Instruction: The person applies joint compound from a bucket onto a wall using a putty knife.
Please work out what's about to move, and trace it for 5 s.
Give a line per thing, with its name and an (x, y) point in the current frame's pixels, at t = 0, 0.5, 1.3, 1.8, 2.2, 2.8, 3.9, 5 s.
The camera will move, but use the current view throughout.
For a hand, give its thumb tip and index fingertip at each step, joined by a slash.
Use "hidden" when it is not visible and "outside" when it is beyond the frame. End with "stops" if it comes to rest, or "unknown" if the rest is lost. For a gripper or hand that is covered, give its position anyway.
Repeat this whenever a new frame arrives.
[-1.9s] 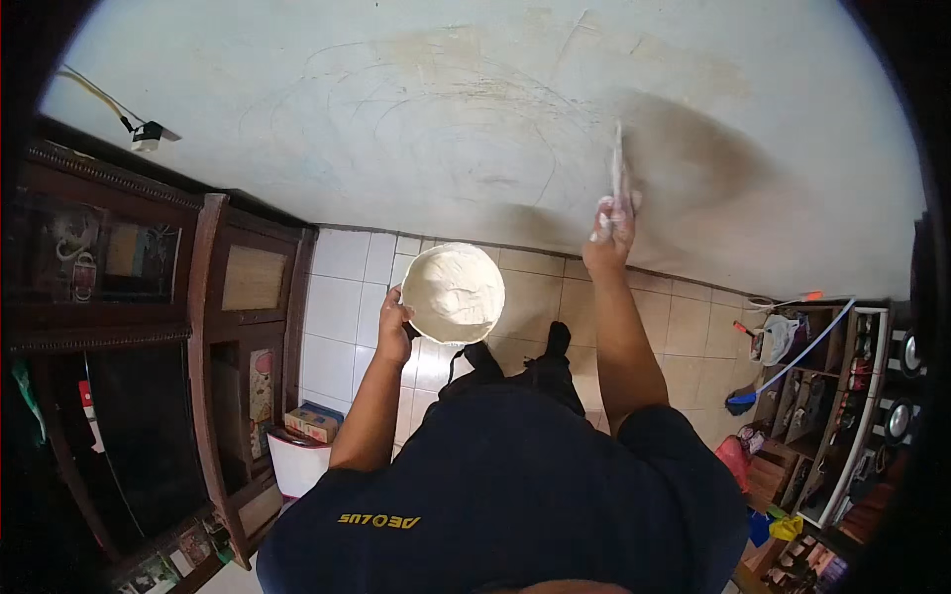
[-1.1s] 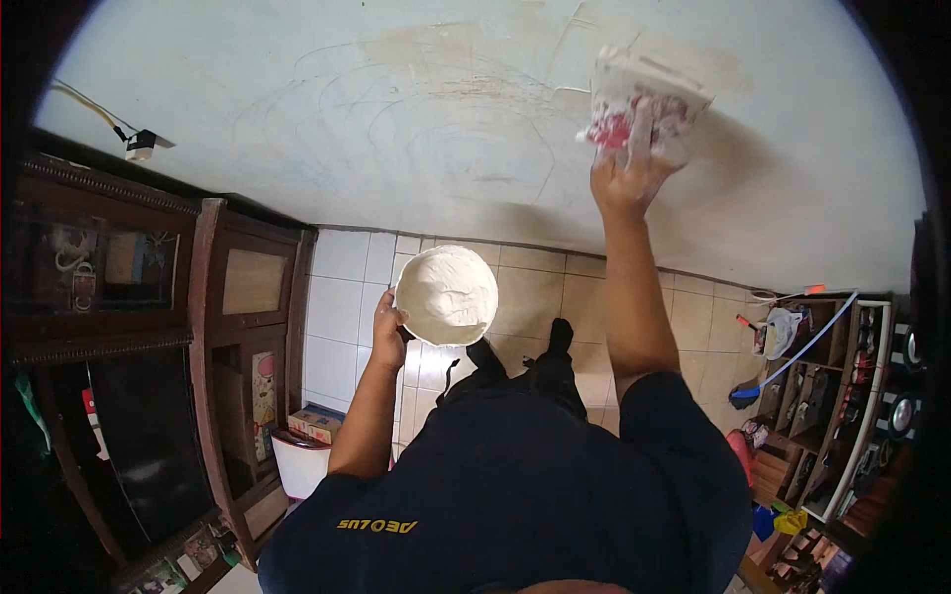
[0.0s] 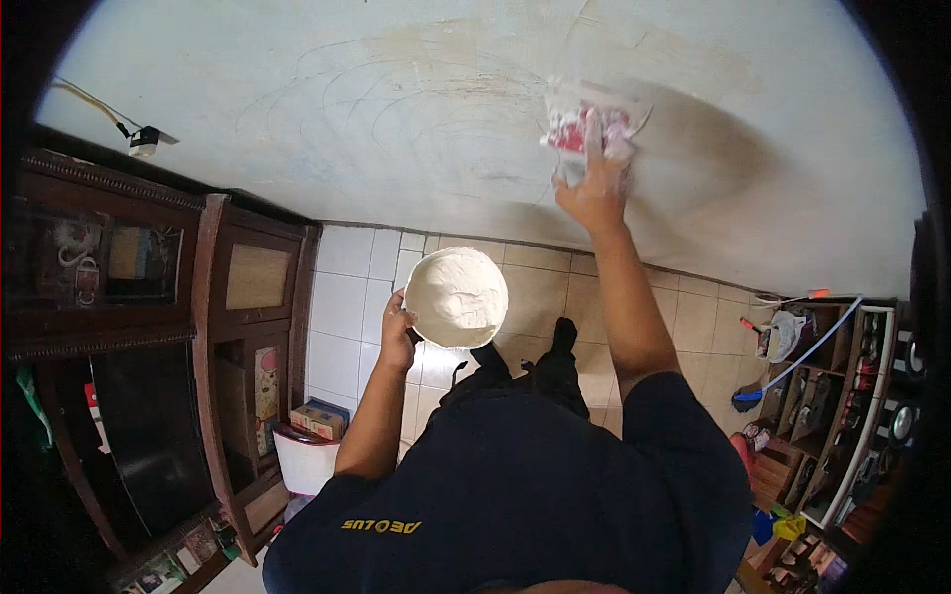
small bucket of white joint compound: (456, 297) (450, 297) (453, 298) (455, 298) (456, 298) (453, 296) (406, 253) (369, 256)
wide red putty knife: (593, 120) (644, 115) (681, 78) (590, 178) (636, 102) (616, 192) (554, 121) (545, 179)
left hand: (411, 315)/(416, 288) (405, 314)/(414, 287) (409, 313)/(418, 288) (409, 315)/(413, 288) (411, 316)/(416, 287) (408, 313)/(417, 285) (357, 264)/(367, 237) (321, 268)/(335, 238)
right hand: (561, 170)/(591, 113) (599, 164)/(653, 109) (622, 142)/(694, 84) (566, 228)/(601, 173) (597, 153)/(659, 101) (679, 227)/(614, 193) (508, 142)/(571, 115) (531, 227)/(550, 179)

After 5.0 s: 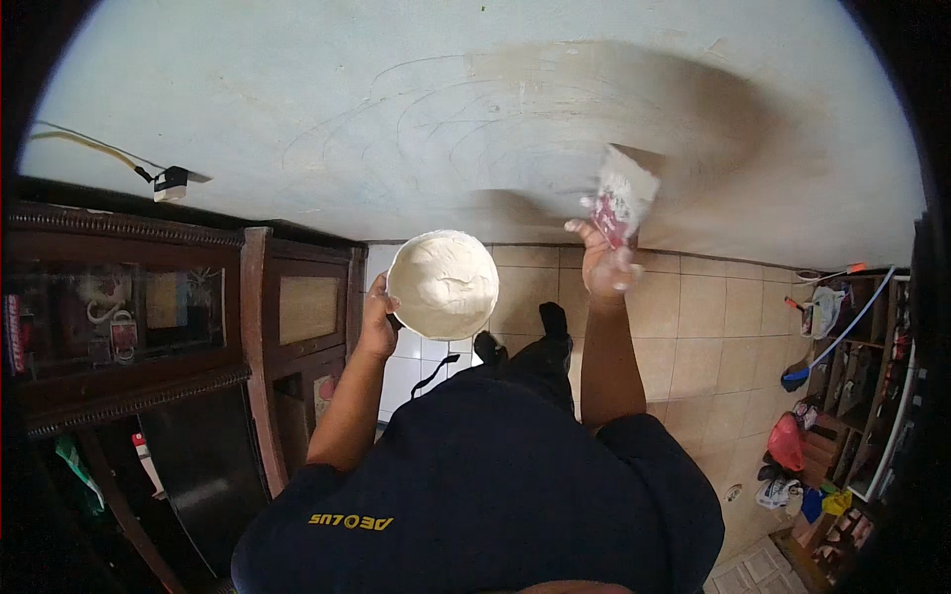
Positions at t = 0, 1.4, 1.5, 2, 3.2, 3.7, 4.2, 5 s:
small bucket of white joint compound: (443, 285) (408, 298) (405, 297) (413, 292) (450, 265) (470, 253) (462, 262) (444, 278)
wide red putty knife: (624, 196) (595, 112) (592, 113) (623, 179) (632, 181) (610, 142) (583, 91) (463, 250)
left hand: (394, 302)/(403, 269) (365, 317)/(373, 285) (363, 317)/(371, 286) (366, 311)/(377, 280) (397, 283)/(417, 256) (421, 275)/(439, 244) (415, 287)/(433, 256) (403, 302)/(403, 269)
right hand: (617, 247)/(626, 195) (613, 150)/(611, 134) (607, 148)/(606, 134) (632, 209)/(626, 196) (646, 205)/(643, 199) (620, 164)/(620, 158) (604, 138)/(608, 135) (491, 247)/(503, 229)

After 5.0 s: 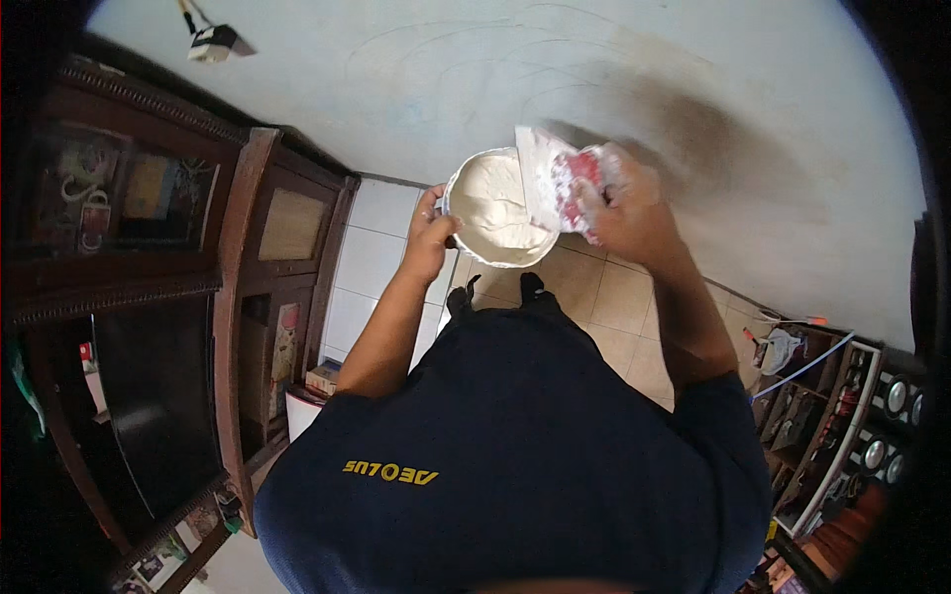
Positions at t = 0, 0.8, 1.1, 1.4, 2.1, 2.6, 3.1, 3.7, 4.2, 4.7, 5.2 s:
small bucket of white joint compound: (499, 208) (458, 219) (452, 204) (454, 198) (459, 197) (456, 195) (447, 186) (442, 175) (432, 178) (377, 193) (356, 199)
wide red putty knife: (557, 181) (480, 203) (490, 192) (493, 194) (481, 197) (485, 195) (505, 185) (511, 172) (517, 156) (523, 99) (462, 102)
left hand: (454, 221)/(455, 190) (418, 227)/(424, 197) (424, 227)/(416, 196) (449, 238)/(421, 206) (454, 237)/(424, 208) (455, 233)/(426, 207) (434, 226)/(414, 202) (413, 212)/(408, 184) (403, 213)/(398, 183) (344, 223)/(350, 197) (325, 231)/(331, 203)
right hand: (589, 185)/(598, 174) (496, 192)/(494, 170) (506, 178)/(516, 163) (509, 180)/(519, 171) (496, 185)/(502, 174) (512, 180)/(509, 173) (534, 188)/(529, 175) (537, 190)/(520, 172) (543, 185)/(523, 163) (494, 145)/(496, 119) (450, 143)/(437, 125)

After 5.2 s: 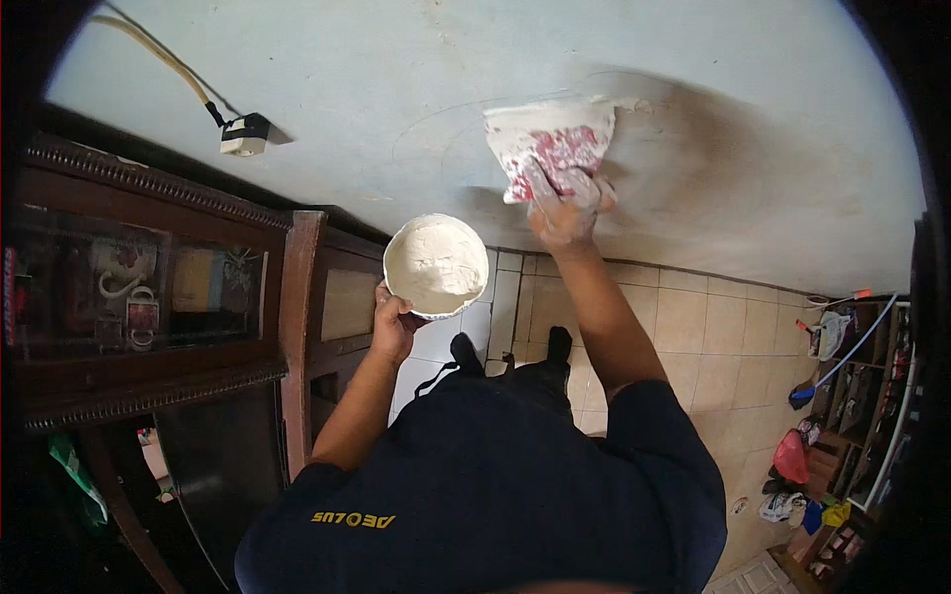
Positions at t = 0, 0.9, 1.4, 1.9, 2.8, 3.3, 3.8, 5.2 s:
small bucket of white joint compound: (435, 266) (434, 270) (443, 271) (451, 272) (467, 251) (473, 255) (454, 266) (453, 266)
wide red putty knife: (550, 147) (612, 116) (586, 167) (610, 103) (590, 228) (611, 195) (624, 123) (583, 177)
left hand: (407, 303)/(405, 273) (404, 304)/(404, 273) (410, 305)/(409, 274) (415, 301)/(418, 269) (428, 285)/(433, 251) (433, 289)/(433, 258) (419, 300)/(420, 267) (416, 300)/(426, 268)
right hand: (541, 192)/(530, 173) (595, 156)/(598, 123) (575, 201)/(578, 171) (599, 144)/(600, 105) (616, 256)/(585, 235) (601, 222)/(614, 199) (610, 148)/(623, 138) (576, 198)/(596, 184)

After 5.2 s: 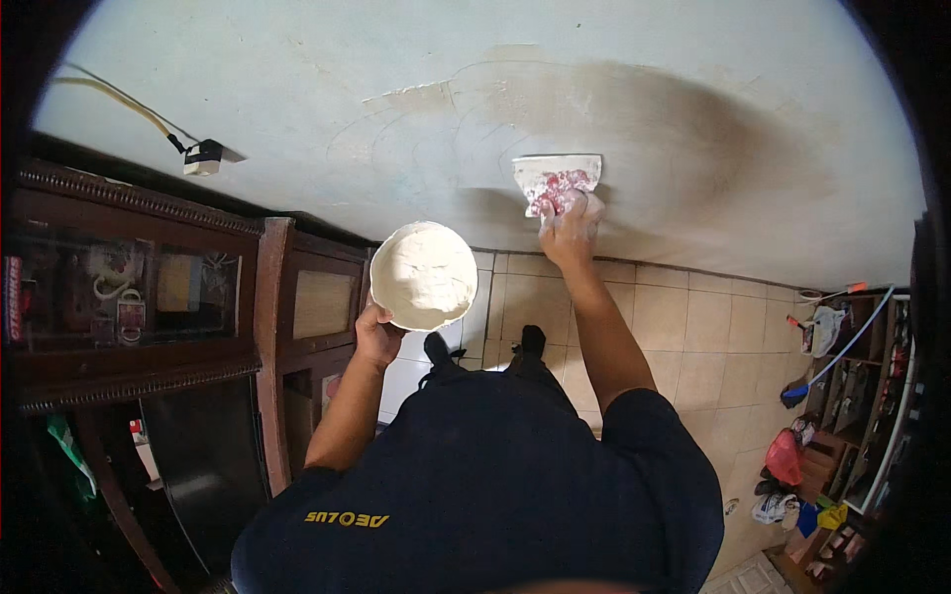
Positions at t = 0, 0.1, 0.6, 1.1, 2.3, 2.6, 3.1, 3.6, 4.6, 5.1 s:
small bucket of white joint compound: (423, 276) (425, 277) (426, 274) (427, 272) (419, 282) (417, 281) (423, 274) (433, 272) (454, 263) (455, 262)
wide red putty knife: (557, 181) (558, 172) (554, 173) (563, 131) (551, 123) (588, 158) (661, 145) (617, 187) (658, 90) (624, 177)
left hand: (386, 312)/(399, 278) (387, 311)/(399, 277) (389, 308)/(401, 275) (389, 307)/(398, 272) (383, 318)/(397, 286) (381, 318)/(395, 284) (384, 311)/(400, 278) (392, 303)/(408, 271) (412, 296)/(428, 260) (416, 293)/(426, 256)
right hand: (550, 203)/(572, 189) (548, 192)/(571, 177) (544, 196)/(569, 182) (548, 160)/(584, 140) (535, 153)/(569, 132) (574, 180)/(609, 165) (631, 165)/(668, 154) (606, 199)/(637, 187) (652, 121)/(678, 108) (622, 203)/(647, 186)

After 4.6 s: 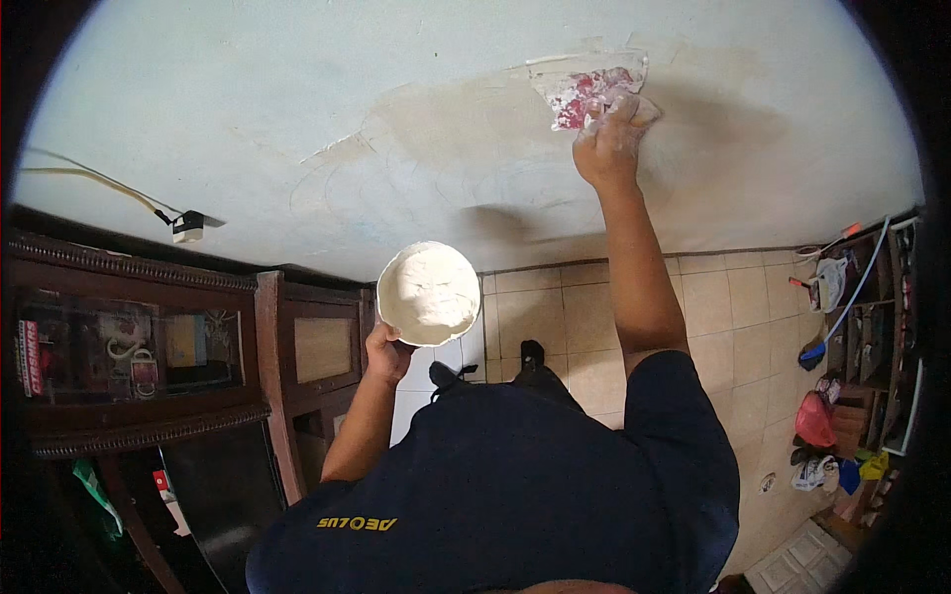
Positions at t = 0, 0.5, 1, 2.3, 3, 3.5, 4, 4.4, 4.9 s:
small bucket of white joint compound: (429, 294) (431, 293) (433, 291) (443, 284) (450, 283) (445, 287) (439, 290) (420, 297) (415, 300)
wide red putty knife: (588, 89) (583, 180) (587, 97) (602, 69) (592, 130) (586, 187) (553, 183) (531, 235) (508, 211)
left hand: (394, 331)/(406, 295) (398, 328)/(404, 291) (400, 327)/(410, 293) (409, 322)/(417, 284) (413, 318)/(427, 284) (412, 322)/(424, 289) (406, 328)/(414, 293) (392, 335)/(399, 301) (389, 339)/(398, 306)
right hand: (589, 122)/(612, 102) (585, 206)/(607, 184) (588, 133)/(622, 106) (604, 110)/(641, 78) (590, 150)/(606, 132) (586, 209)/(605, 191) (553, 206)/(571, 184) (554, 236)/(516, 237) (491, 249)/(497, 225)

